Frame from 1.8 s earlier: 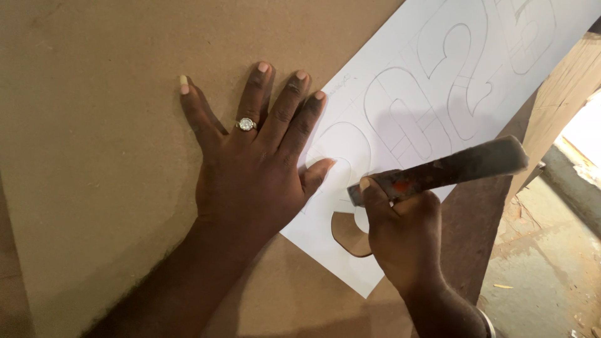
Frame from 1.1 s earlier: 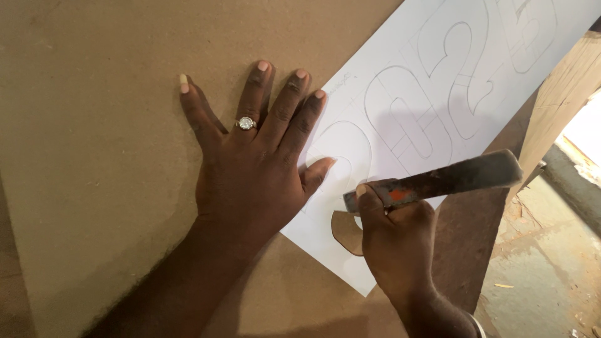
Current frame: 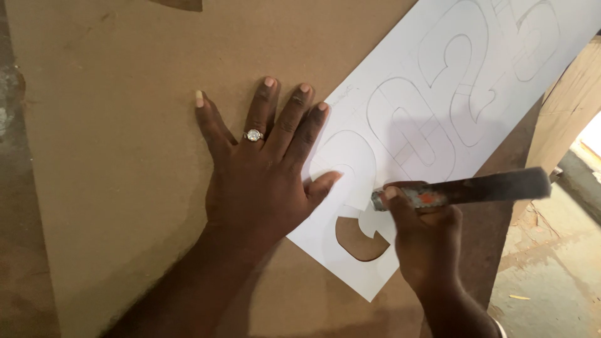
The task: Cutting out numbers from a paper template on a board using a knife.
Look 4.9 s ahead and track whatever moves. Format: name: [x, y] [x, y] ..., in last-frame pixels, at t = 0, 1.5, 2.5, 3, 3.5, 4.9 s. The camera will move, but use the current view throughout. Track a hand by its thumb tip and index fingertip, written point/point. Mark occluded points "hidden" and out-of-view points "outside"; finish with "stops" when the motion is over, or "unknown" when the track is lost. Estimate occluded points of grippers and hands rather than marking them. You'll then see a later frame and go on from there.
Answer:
long flat metal knife: [460, 191] [451, 148] [452, 121] [432, 157] [501, 160] [437, 114]
curved white paper cutout: [360, 166] [363, 160] [369, 145] [370, 160] [339, 163] [339, 163]
left hand: [337, 177]/[317, 111] [335, 180]/[324, 118] [331, 168]/[324, 119] [325, 168]/[321, 121] [323, 164]/[320, 119] [322, 169]/[315, 97]
right hand: [390, 192]/[386, 193] [425, 148]/[399, 148] [438, 114]/[409, 115] [427, 144]/[399, 146] [468, 144]/[439, 131] [367, 131]/[361, 132]

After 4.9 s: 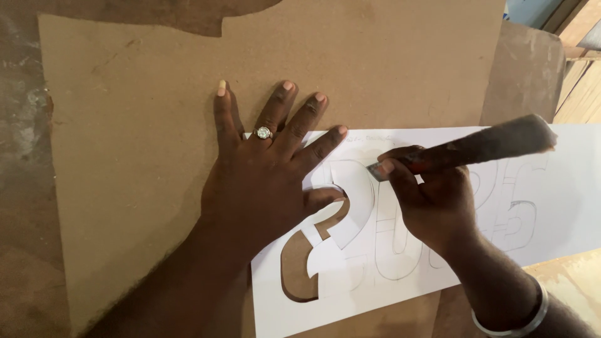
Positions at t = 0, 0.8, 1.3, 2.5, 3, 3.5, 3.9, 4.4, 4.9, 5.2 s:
long flat metal knife: [460, 152] [451, 128] [446, 127] [476, 192] [474, 194] [472, 194] [471, 197] [469, 199] stops
curved white paper cutout: [360, 198] [360, 198] [360, 198] [369, 219] [365, 229] [353, 222] [344, 223] [352, 203] [363, 146] [340, 325]
left hand: [342, 203]/[338, 131] [342, 200]/[339, 129] [340, 199]/[340, 127] [345, 196]/[356, 186] [341, 210]/[351, 192] [336, 203]/[356, 183] [319, 198]/[364, 177] [334, 193]/[364, 185] [349, 187]/[345, 170] outside/[299, 322]
right hand: [388, 165]/[382, 165] [384, 163]/[386, 168] [382, 163]/[385, 168] [408, 183]/[399, 184] [405, 185]/[397, 186] [407, 185]/[399, 185] [406, 187]/[396, 188] [403, 189]/[394, 188] [401, 194]/[393, 193] [402, 195]/[392, 188]

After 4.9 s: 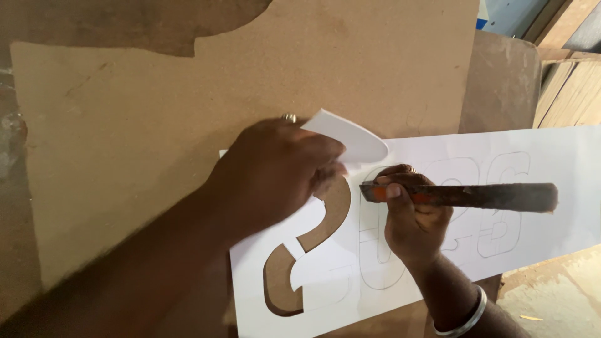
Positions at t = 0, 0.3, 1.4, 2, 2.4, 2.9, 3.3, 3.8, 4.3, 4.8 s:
long flat metal knife: [459, 195] [460, 194] [411, 167] [410, 159] [397, 131] [397, 140] [397, 146] [398, 148] [388, 143] [405, 167]
curved white paper cutout: [352, 137] [327, 314] hidden hidden hidden hidden hidden hidden hidden hidden
left hand: [338, 179]/[334, 161] outside/[288, 311] [310, 208]/[298, 173] [310, 208]/[297, 172] stops
right hand: [392, 185]/[384, 184] [393, 187]/[384, 179] [337, 164]/[336, 164] [335, 161]/[333, 162] [330, 162]/[326, 167] [329, 169]/[325, 173] [329, 172]/[325, 180] [330, 173]/[325, 178] [327, 178]/[327, 186] [331, 177]/[326, 175]

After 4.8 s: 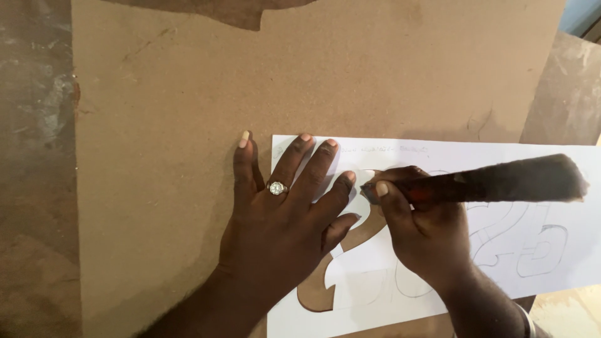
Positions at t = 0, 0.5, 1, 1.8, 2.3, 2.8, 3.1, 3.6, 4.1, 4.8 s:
long flat metal knife: [472, 185] [497, 207] [486, 216] [465, 189] [514, 232] [519, 242] [510, 206] [503, 170] [494, 254] [513, 180]
left hand: [356, 218]/[344, 176] [353, 218]/[343, 172] [356, 214]/[360, 156] [356, 213]/[360, 152] [361, 208]/[359, 149] [368, 234]/[375, 192] [370, 236]/[383, 189] [373, 236]/[383, 177] [350, 218]/[361, 206] [376, 234]/[375, 177]
right hand: [380, 186]/[374, 183] [417, 192]/[410, 191] [389, 198]/[383, 197] [383, 201]/[380, 198] [431, 197]/[423, 193] [447, 204]/[442, 193] [423, 181]/[414, 179] [412, 178]/[411, 174] [381, 237]/[378, 221] [415, 181]/[410, 179]

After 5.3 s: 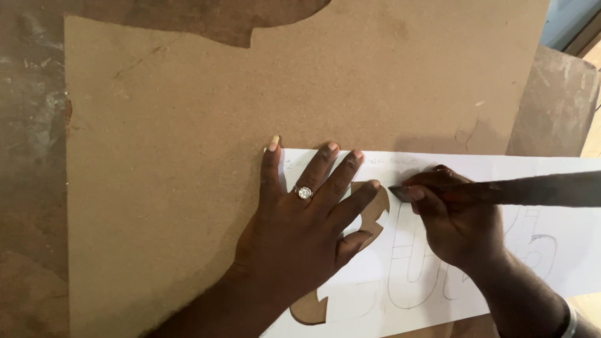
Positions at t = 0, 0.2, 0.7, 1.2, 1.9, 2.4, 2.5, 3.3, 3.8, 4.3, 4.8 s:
long flat metal knife: [498, 192] [497, 194] [488, 190] [492, 184] [493, 241] [438, 277] [427, 296] [471, 252] [463, 313] [455, 295] [456, 293]
white paper template with 2025 outline: [468, 238] [468, 238] [468, 238] [468, 238] [468, 238] [476, 237] [484, 236] [498, 160] [483, 160] stops
left hand: [374, 240]/[373, 185] [375, 237]/[371, 183] [372, 235]/[370, 179] [373, 233]/[370, 180] [371, 237]/[367, 178] [358, 209]/[360, 167] [350, 203]/[345, 157] [347, 287]/[337, 224] [354, 301]/[342, 214] [350, 302]/[337, 210] [349, 303]/[336, 209]
right hand: [410, 189]/[404, 190] [407, 192]/[404, 191] [406, 195]/[399, 190] [405, 192]/[399, 190] [404, 211]/[401, 208] [443, 262]/[422, 230] [421, 258]/[414, 240] [452, 212]/[438, 190] [408, 276]/[397, 267] [396, 262]/[389, 257] [398, 262]/[386, 257]

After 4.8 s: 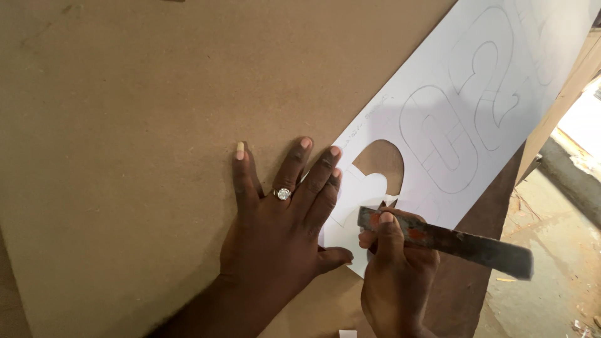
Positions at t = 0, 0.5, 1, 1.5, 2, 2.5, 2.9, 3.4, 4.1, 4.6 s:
long flat metal knife: [444, 240] [445, 236] [439, 237] [437, 238] [436, 241] [451, 235] [454, 200] [457, 195] stops
right hand: [389, 219]/[377, 215] [385, 214]/[375, 211] [378, 217]/[368, 215] [371, 222]/[365, 215] [365, 228]/[359, 224] [372, 227]/[368, 225] [389, 185]/[380, 186] [391, 179]/[380, 183] [376, 189]/[370, 190] [373, 193]/[368, 193]

